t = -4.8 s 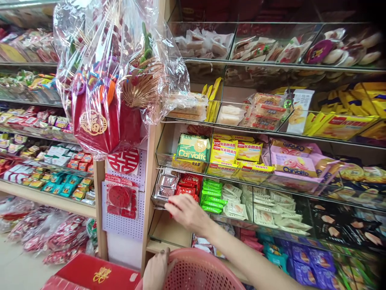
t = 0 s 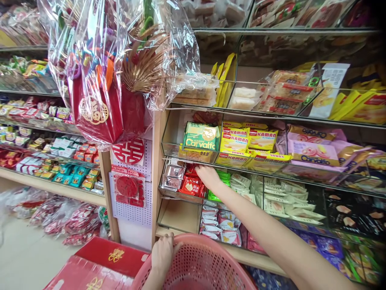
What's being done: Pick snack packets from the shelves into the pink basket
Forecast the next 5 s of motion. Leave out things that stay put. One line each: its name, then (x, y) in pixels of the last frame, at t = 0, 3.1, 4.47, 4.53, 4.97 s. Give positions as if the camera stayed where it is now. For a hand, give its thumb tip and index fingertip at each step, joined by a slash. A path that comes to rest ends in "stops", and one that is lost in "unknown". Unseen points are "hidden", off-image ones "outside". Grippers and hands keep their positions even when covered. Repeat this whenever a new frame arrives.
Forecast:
pink plastic basket: (194, 267) outside outside outside outside
stack of red snack packets: (192, 171) outside outside outside outside
right hand: (202, 171)/(199, 172) outside outside outside outside

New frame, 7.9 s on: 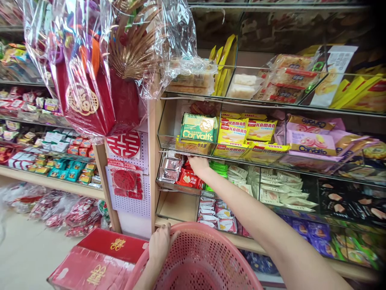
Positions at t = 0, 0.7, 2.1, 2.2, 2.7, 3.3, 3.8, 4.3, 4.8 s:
pink plastic basket: (195, 263) (197, 276) outside stops
pair of red snack packets: (191, 186) (195, 215) (217, 256) (215, 258) (219, 278) outside outside outside outside
left hand: (177, 230)/(168, 231) (176, 231)/(172, 230) (203, 250)/(199, 242) (204, 253)/(199, 243) (206, 264)/(205, 256) outside outside outside outside

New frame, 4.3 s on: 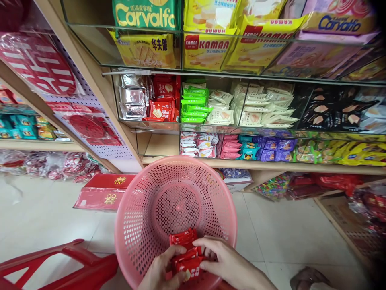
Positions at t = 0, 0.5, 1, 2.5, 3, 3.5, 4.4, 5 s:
pink plastic basket: (176, 222) (176, 222) (176, 222) (176, 222) (174, 183) (174, 177) stops
small bunch of green snack packets: (195, 92) (195, 92) (195, 92) (195, 92) (195, 92) (195, 92) (195, 92) (188, 95)
left hand: (188, 273)/(188, 256) (190, 274)/(191, 256) (170, 228)/(180, 225) unknown
right hand: (204, 267)/(190, 247) (202, 266)/(192, 257) (200, 216)/(193, 216) unknown

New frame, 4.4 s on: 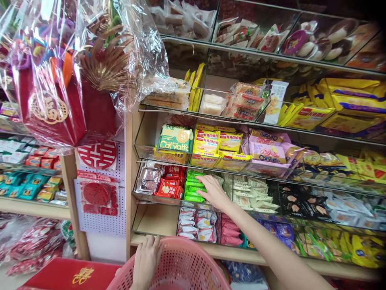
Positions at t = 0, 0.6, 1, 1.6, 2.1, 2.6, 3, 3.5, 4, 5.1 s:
pink plastic basket: (172, 267) (171, 268) (171, 268) (171, 268) (171, 269) (173, 270) (173, 271) outside stops
small bunch of green snack packets: (195, 176) (195, 177) (196, 178) (197, 178) (197, 178) (200, 182) (205, 194) (185, 259) (189, 276) (188, 279)
left hand: (160, 244)/(160, 238) (159, 244)/(159, 238) (159, 245)/(159, 239) (159, 245)/(159, 238) (159, 244)/(159, 239) (159, 245)/(160, 236) (164, 240)/(164, 233) (173, 241)/(186, 232) (189, 286)/(189, 261) (179, 256)/(191, 271)
right hand: (198, 190)/(195, 178) (198, 191)/(193, 179) (201, 190)/(196, 178) (203, 192)/(197, 182) (203, 190)/(198, 181) (207, 192)/(199, 182) (212, 202)/(203, 193) (205, 271)/(192, 260) (208, 289)/(199, 273) outside/(203, 287)

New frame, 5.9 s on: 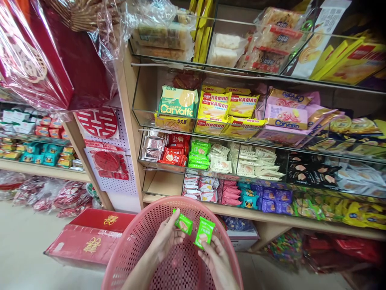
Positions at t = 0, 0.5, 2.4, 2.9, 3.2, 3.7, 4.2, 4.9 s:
pink plastic basket: (174, 248) (174, 248) (185, 260) (184, 262) (185, 262) (181, 252) (177, 241) (175, 233)
small bunch of green snack packets: (194, 229) (191, 235) (208, 286) outside (200, 287) outside (201, 277) hidden
left hand: (181, 210)/(184, 222) (192, 220)/(186, 228) outside/(208, 262) outside/(203, 268) (204, 282)/(201, 261) outside/(201, 259) (202, 267)/(197, 250) (166, 208)/(166, 196)
right hand: (204, 241)/(205, 234) (197, 242)/(196, 234) (239, 261)/(236, 252) (240, 263)/(235, 255) (239, 264)/(234, 256) (238, 263)/(232, 256) (237, 259)/(230, 253) (215, 164)/(211, 158)

